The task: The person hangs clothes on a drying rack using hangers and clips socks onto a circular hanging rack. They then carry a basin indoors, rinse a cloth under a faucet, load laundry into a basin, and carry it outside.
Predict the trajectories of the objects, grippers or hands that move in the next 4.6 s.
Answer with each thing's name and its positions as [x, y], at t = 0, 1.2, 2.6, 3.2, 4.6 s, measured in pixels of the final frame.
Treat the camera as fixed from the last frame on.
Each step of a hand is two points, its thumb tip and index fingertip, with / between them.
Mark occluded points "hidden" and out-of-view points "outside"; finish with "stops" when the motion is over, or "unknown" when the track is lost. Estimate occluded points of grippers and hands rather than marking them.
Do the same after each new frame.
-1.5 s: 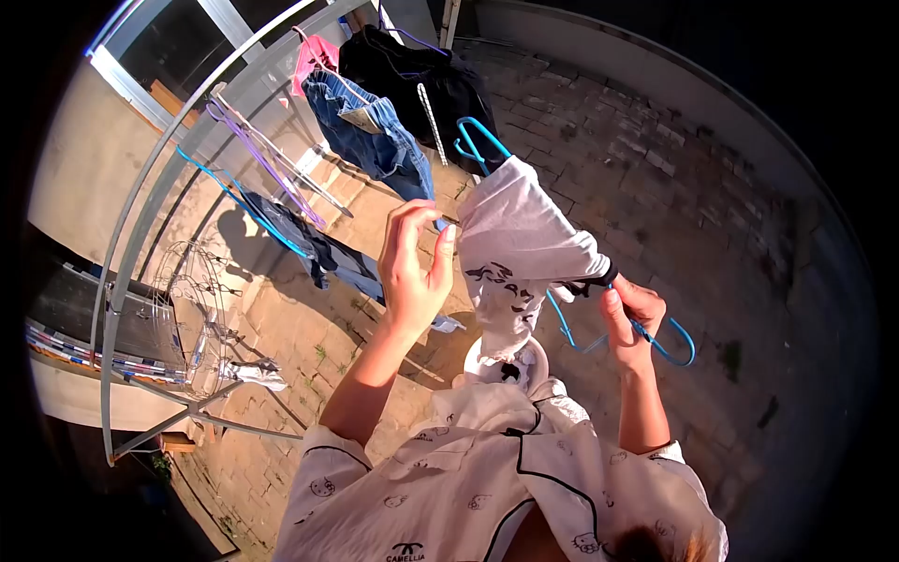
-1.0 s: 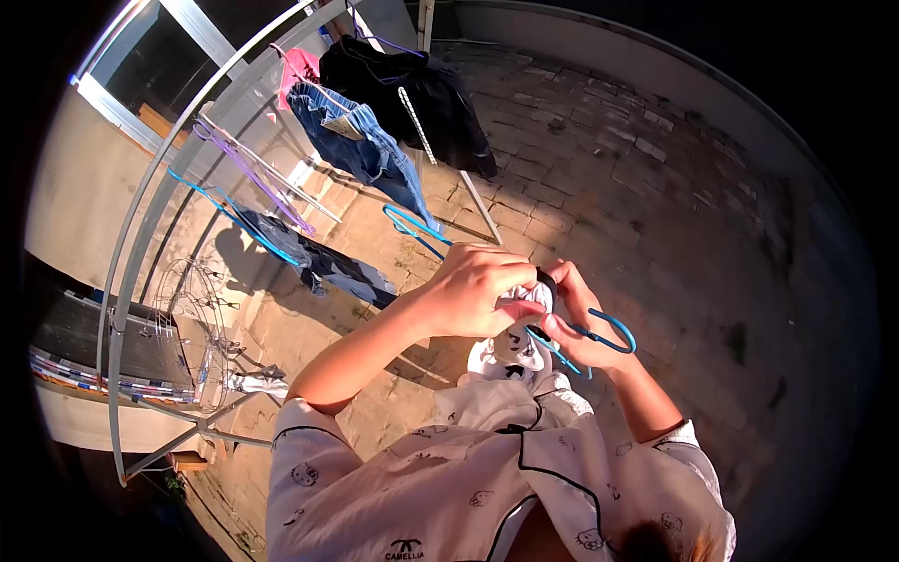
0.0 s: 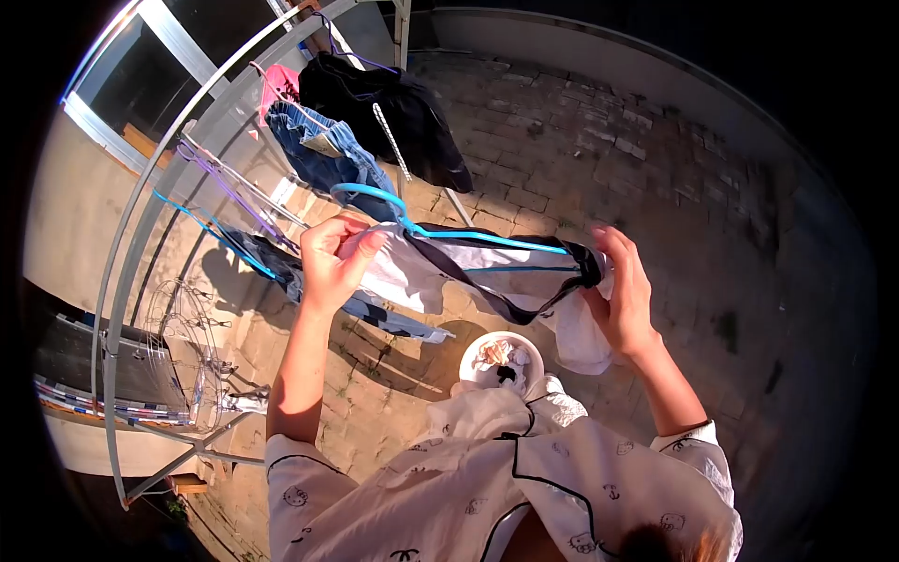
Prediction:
white T-shirt with black lettering: [471, 274] [470, 291] [442, 290] [323, 179] [335, 198]
blue plastic hanger: [442, 239] [440, 245] [356, 216] [253, 112] [256, 125]
white hanger: [246, 183] [246, 183] [239, 207] [211, 213] [270, 187]
left hand: [380, 235]/[370, 236] [351, 273]/[336, 273] [222, 191]/[232, 179] [202, 202]/[209, 193] [249, 237]/[220, 231]
right hand: [587, 284]/[595, 247] [563, 267]/[542, 246] [390, 235]/[398, 249] [258, 132]/[268, 130] [262, 186]/[266, 178]

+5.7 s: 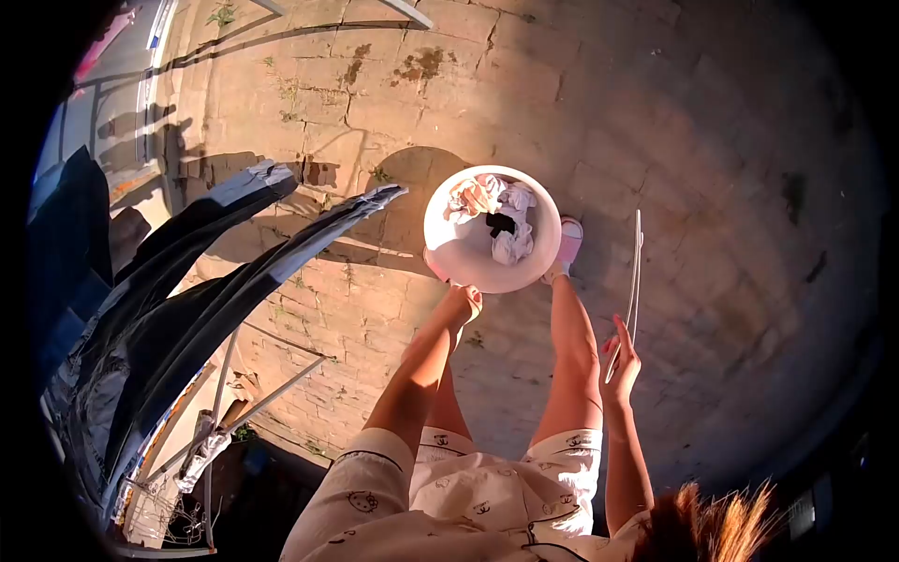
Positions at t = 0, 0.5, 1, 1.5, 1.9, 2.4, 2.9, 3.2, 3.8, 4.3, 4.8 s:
white hanger: [632, 295] [609, 258] [594, 267] [584, 288] [553, 370] hidden hidden hidden hidden hidden hidden
white shirt with black collar: [508, 235] [510, 226] [508, 232] [508, 253] [492, 439] hidden hidden hidden hidden hidden hidden
left hand: [478, 295]/[474, 294] [493, 230]/[492, 224] [492, 240]/[487, 236] [513, 294]/[508, 291] [487, 466]/[485, 432] outside unknown
right hand: [614, 342]/[618, 319] [605, 297]/[603, 282] [593, 307]/[591, 293] [583, 331]/[583, 307] [535, 464]/[550, 419] unknown

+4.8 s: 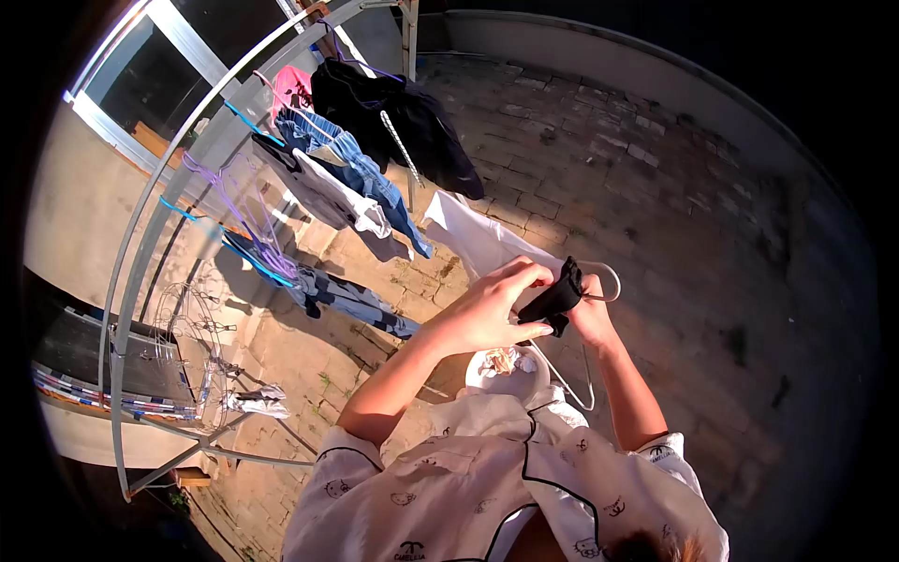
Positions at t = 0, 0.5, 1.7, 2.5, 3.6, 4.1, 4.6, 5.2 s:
white hanger: [555, 302] [562, 293] [453, 185] [523, 188] [473, 222] [481, 231] [471, 228] [451, 243]
white shirt with black collar: [513, 264] [542, 293] [548, 253] [473, 260] [444, 282] [459, 293] [458, 301] [412, 302]
left hand: [547, 312]/[546, 279] [540, 285]/[526, 268] [438, 203]/[425, 224] [375, 227]/[364, 232] [414, 258]/[411, 245] [424, 275]/[402, 261] [427, 274]/[419, 264] [418, 311]/[407, 299]
right hand: [553, 286]/[547, 295] [553, 283]/[549, 276] [634, 264]/[654, 219] [584, 217]/[584, 216] [569, 181]/[566, 174] [494, 263]/[477, 226] [464, 212]/[475, 248] [434, 224]/[445, 256]

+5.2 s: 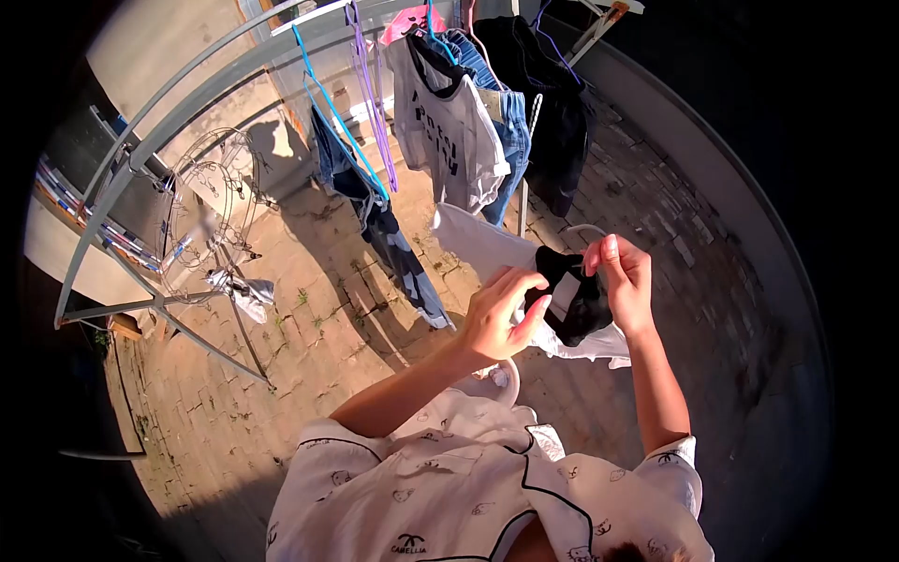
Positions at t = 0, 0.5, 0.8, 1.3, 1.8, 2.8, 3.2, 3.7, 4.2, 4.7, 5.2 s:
white hanger: [583, 253] [575, 254] [543, 195] [411, 51] [401, 30] [373, 37] [373, 37] hidden hidden hidden hidden
white shirt with black collar: [541, 288] [530, 299] [523, 279] [466, 175] [439, 155] [396, 133] [419, 143] [443, 184] [354, 213] [423, 212] [423, 212]
purple hangers: [374, 101] [374, 101] [374, 101] [374, 101] [366, 103] [333, 133] [339, 143] stops
blue plastic hanger: [344, 124] [344, 124] [344, 124] [344, 124] [336, 112] [315, 136] [325, 146] stops
small peach garment: [478, 363] [478, 363] [478, 363] [478, 363] [478, 363] [478, 363] [478, 363] [478, 363] [478, 363] [478, 363] [467, 379]
left hand: [543, 300]/[545, 284] [422, 215]/[426, 226] [434, 228]/[429, 223] [407, 216]/[363, 187] [356, 101]/[380, 98] [328, 137]/[335, 127] [393, 233]/[390, 224] [456, 233]/[464, 237] [420, 267]/[418, 263] [469, 361]/[469, 367] [461, 371]/[468, 378]
right hand: [608, 236]/[591, 265] [593, 228]/[587, 267] [547, 144]/[537, 186] [395, 6]/[403, 31] outside/[407, 10] [403, 99]/[410, 110] [430, 202]/[455, 204] [483, 244]/[478, 247] [543, 279]/[537, 281] [483, 380]/[481, 379] [472, 377]/[473, 380]

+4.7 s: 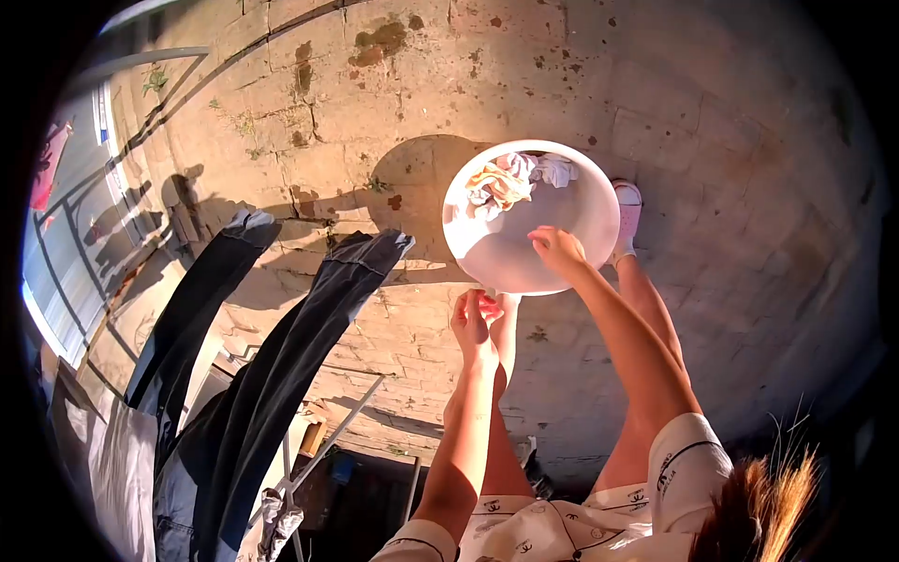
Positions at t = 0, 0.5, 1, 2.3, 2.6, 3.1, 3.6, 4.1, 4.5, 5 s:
small peach garment: [500, 183] [510, 250] [506, 256] [487, 286] [477, 309] [456, 339] hidden hidden hidden outside
small white garment: [555, 170] [555, 170] [555, 167] [531, 263] [511, 297] [491, 327] outside hidden outside outside
bunch of white socks: [482, 208] [482, 208] [482, 208] [482, 208] [482, 208] [547, 253] hidden hidden outside outside
left hand: [471, 289]/[483, 294] [488, 246]/[508, 243] [505, 262]/[507, 264] [522, 312]/[512, 291] [528, 337]/[518, 337] [507, 387]/[490, 380] outside outside outside outside
right hand: [534, 244]/[530, 238] [511, 276]/[518, 270] [517, 179]/[531, 178] [524, 323]/[514, 309] [506, 224]/[493, 211] [551, 255]/[534, 218] unknown

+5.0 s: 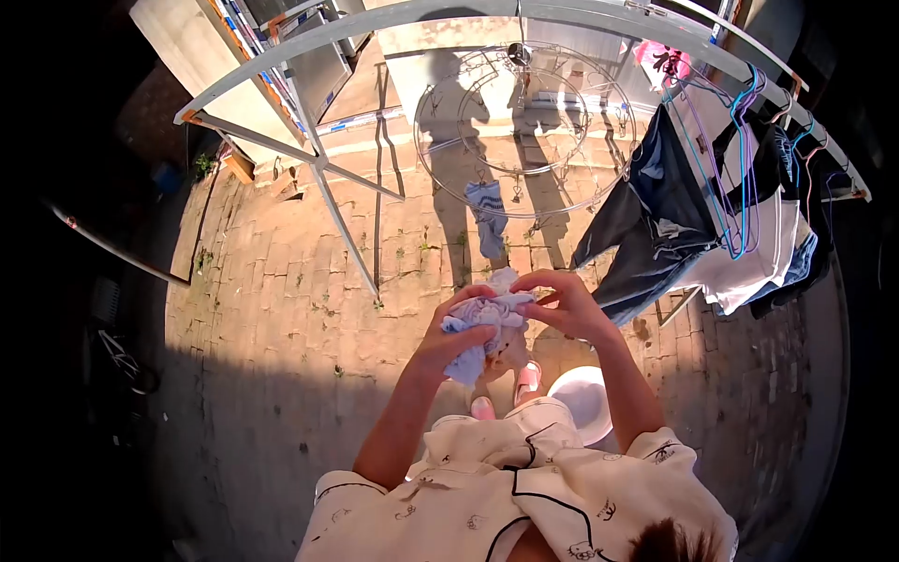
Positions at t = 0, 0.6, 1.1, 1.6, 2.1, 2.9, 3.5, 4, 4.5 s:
small peach garment: [508, 351] [566, 278] [541, 271] hidden hidden [474, 273] [471, 262] hidden hidden
small white garment: [506, 298] [556, 243] [528, 236] [464, 255] [448, 250] [469, 236] [490, 227] [525, 240] [540, 260]
bunch of white socks: [471, 337] [537, 275] [511, 275] [451, 290] [425, 267] [447, 261] [436, 266] [485, 269] [516, 276]
circular wire clip rack: [523, 133] [523, 133] [529, 135] [533, 142] [517, 146] [534, 132] [519, 107] [507, 117] [507, 117]
left hand: [493, 332]/[495, 295] [557, 263]/[536, 244] [531, 256]/[510, 235] [470, 276]/[451, 258] [461, 266]/[438, 247] [467, 251]/[451, 232] [450, 248]/[447, 235] [503, 269]/[500, 254] [539, 268]/[535, 256]
right hand: [522, 309]/[517, 286] [600, 222]/[611, 196] [566, 229]/[557, 209] [491, 226]/[491, 218] [461, 227]/[470, 218] [478, 224]/[479, 217] [512, 213]/[506, 200] [528, 224]/[532, 229] [539, 260]/[539, 239]

